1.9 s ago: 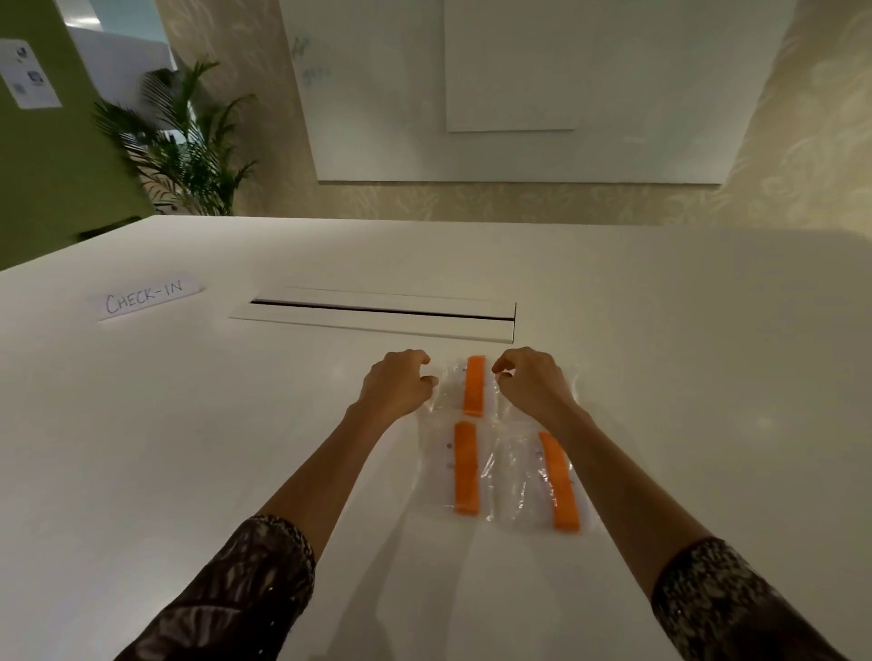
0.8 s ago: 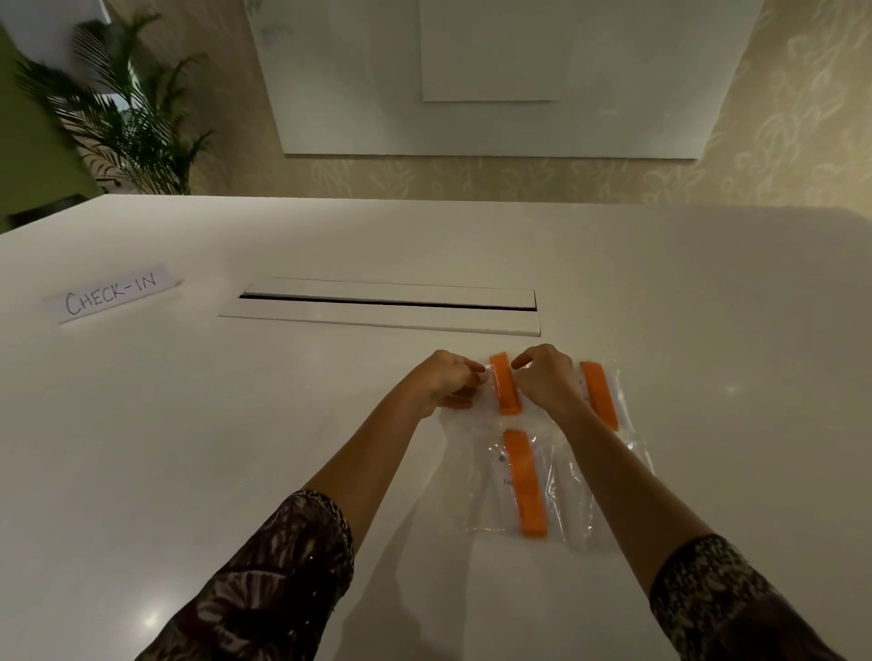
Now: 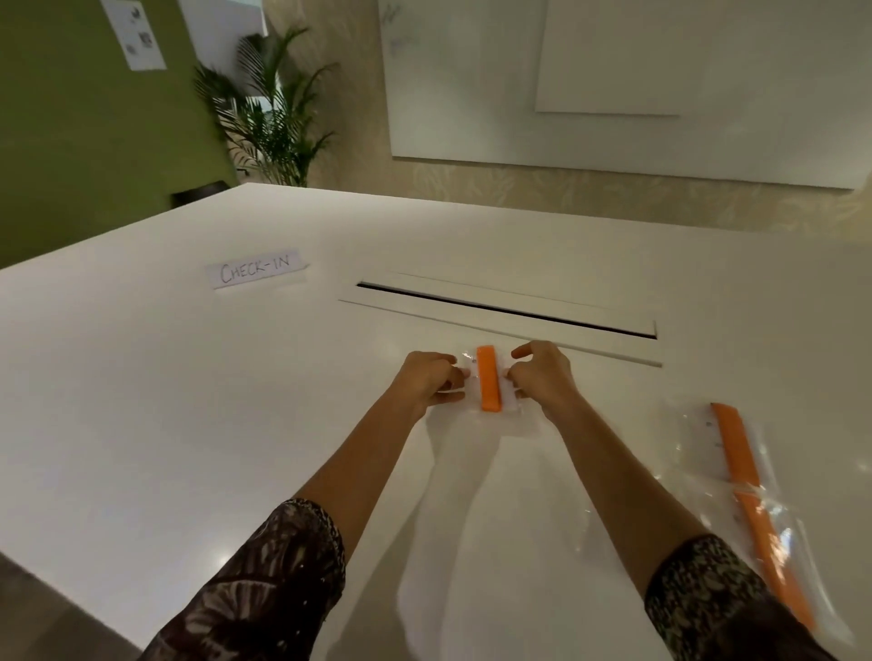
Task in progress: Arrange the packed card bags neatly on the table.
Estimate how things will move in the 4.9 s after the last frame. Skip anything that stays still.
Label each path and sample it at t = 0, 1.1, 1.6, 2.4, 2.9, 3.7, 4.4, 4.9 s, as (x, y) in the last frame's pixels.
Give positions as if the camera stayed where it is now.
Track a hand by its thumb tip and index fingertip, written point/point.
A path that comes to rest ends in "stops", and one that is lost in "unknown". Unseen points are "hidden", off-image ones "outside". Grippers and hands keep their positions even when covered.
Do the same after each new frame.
clear card bag with orange lanyard: (489, 379) (258, 343) (219, 322) (223, 312) (221, 312) (215, 307) stops
left hand: (461, 376)/(456, 364) (213, 336)/(215, 337) (170, 313)/(177, 316) (174, 298)/(179, 305) (172, 288)/(160, 298) (330, 323)/(318, 300) (500, 349)/(487, 321) (624, 398)/(604, 362)
right hand: (508, 371)/(512, 354) (272, 324)/(274, 322) (234, 306)/(229, 300) (235, 300)/(234, 293) (237, 294)/(237, 289) (341, 323)/(364, 304) (511, 352)/(537, 330) (631, 400)/(667, 380)

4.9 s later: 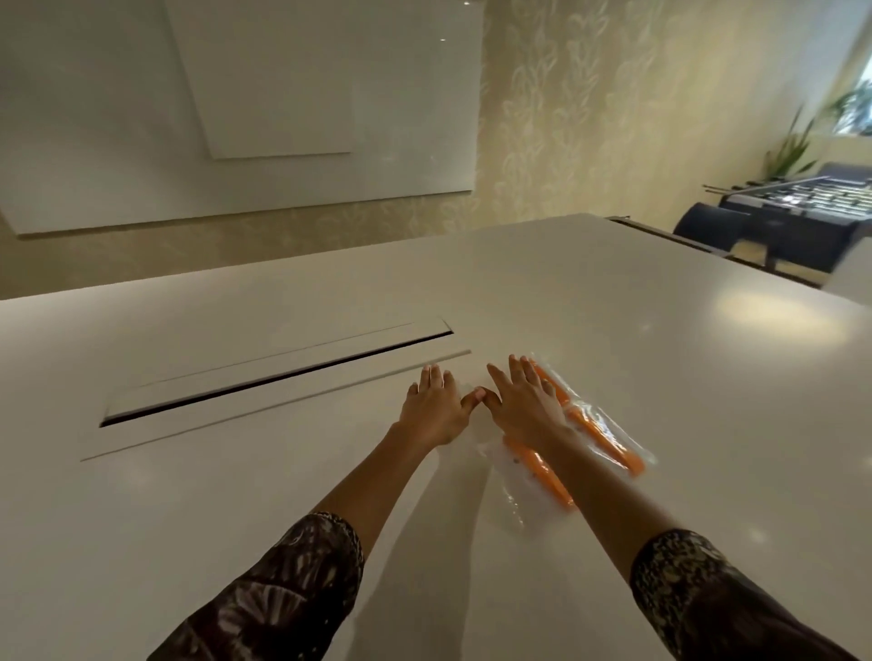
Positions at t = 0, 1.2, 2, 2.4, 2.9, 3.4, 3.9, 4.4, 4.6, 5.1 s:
clear card bag with orange lanyard: (548, 380) (521, 379) (347, 406) (208, 454) (23, 515) outside outside outside stops
left hand: (480, 391)/(444, 370) (521, 388)/(515, 387) (328, 417)/(331, 424) (166, 474)/(170, 477) outside outside outside outside outside (129, 474)/(94, 449)
right hand: (483, 390)/(492, 361) (535, 384)/(531, 385) (358, 403)/(348, 396) (219, 448)/(205, 441) (19, 507)/(4, 504) outside outside outside outside (157, 465)/(161, 433)

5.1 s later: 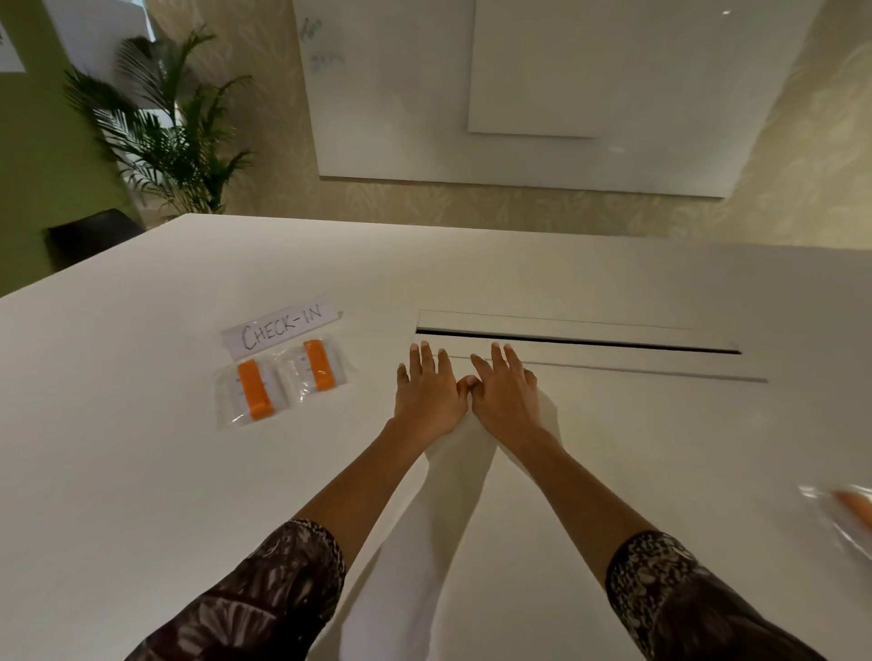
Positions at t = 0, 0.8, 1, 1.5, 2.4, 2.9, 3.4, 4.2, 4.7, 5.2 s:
clear card bag with orange lanyard: (852, 512) (852, 512) (852, 512) (853, 521) (856, 535) (789, 488) (641, 434) (415, 376) (386, 349) (375, 344)
left hand: (473, 377)/(444, 348) (697, 408)/(658, 370) (734, 418)/(691, 379) (847, 476)/(782, 438) (871, 517)/(836, 500) (789, 459)/(786, 465) (619, 412)/(622, 414) (377, 355)/(381, 356) (355, 323)/(356, 324) (351, 306)/(347, 313)
right hand: (481, 377)/(482, 354) (698, 412)/(699, 386) (734, 423)/(738, 394) (857, 470)/(859, 452) outside (844, 489)/(838, 463) (675, 428)/(671, 407) (427, 361)/(434, 354) (399, 333)/(398, 323) (386, 330)/(387, 319)

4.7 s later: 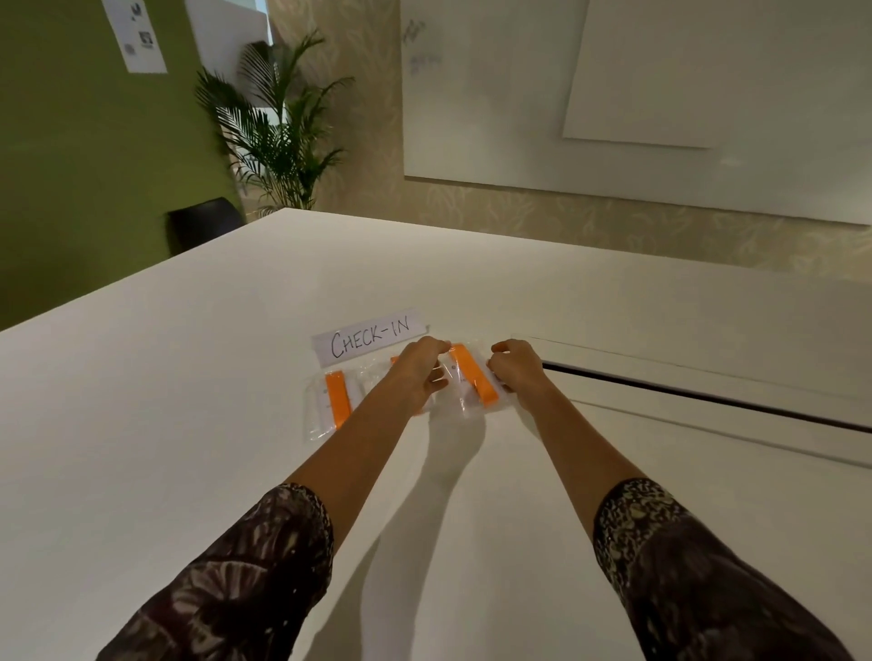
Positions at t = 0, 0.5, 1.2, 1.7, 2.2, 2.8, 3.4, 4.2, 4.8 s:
clear card bag with orange lanyard: (473, 375) (460, 365) (455, 359) stops
clear card bag with orange lanyard: outside outside outside outside outside outside outside outside (538, 459)
left hand: (452, 349)/(451, 349) (447, 329)/(441, 334) (481, 353)/(474, 365) (610, 407)/(572, 394) outside/(814, 515) outside outside outside (541, 456)/(525, 455)
right hand: (495, 363)/(493, 350) (480, 356)/(480, 343) (499, 369)/(508, 358) (630, 414)/(639, 405) outside outside outside outside (572, 447)/(562, 442)

